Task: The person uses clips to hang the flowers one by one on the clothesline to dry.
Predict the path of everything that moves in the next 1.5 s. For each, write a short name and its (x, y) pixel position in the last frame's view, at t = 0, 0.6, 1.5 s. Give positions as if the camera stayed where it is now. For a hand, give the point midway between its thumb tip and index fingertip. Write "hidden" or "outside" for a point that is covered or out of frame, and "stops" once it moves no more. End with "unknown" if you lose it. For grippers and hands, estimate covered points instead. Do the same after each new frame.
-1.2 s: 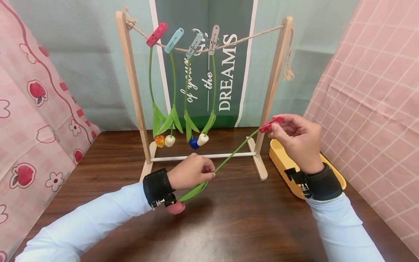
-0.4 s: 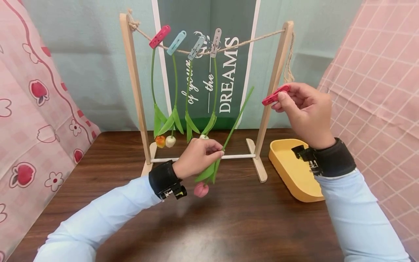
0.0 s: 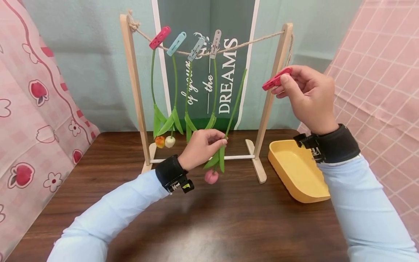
pink tulip with green stem: (227, 132) (231, 112) (234, 101)
red clothes clip: (276, 79) (270, 49) (250, 30)
left hand: (231, 141) (236, 123) (239, 111)
right hand: (285, 75) (279, 44) (259, 20)

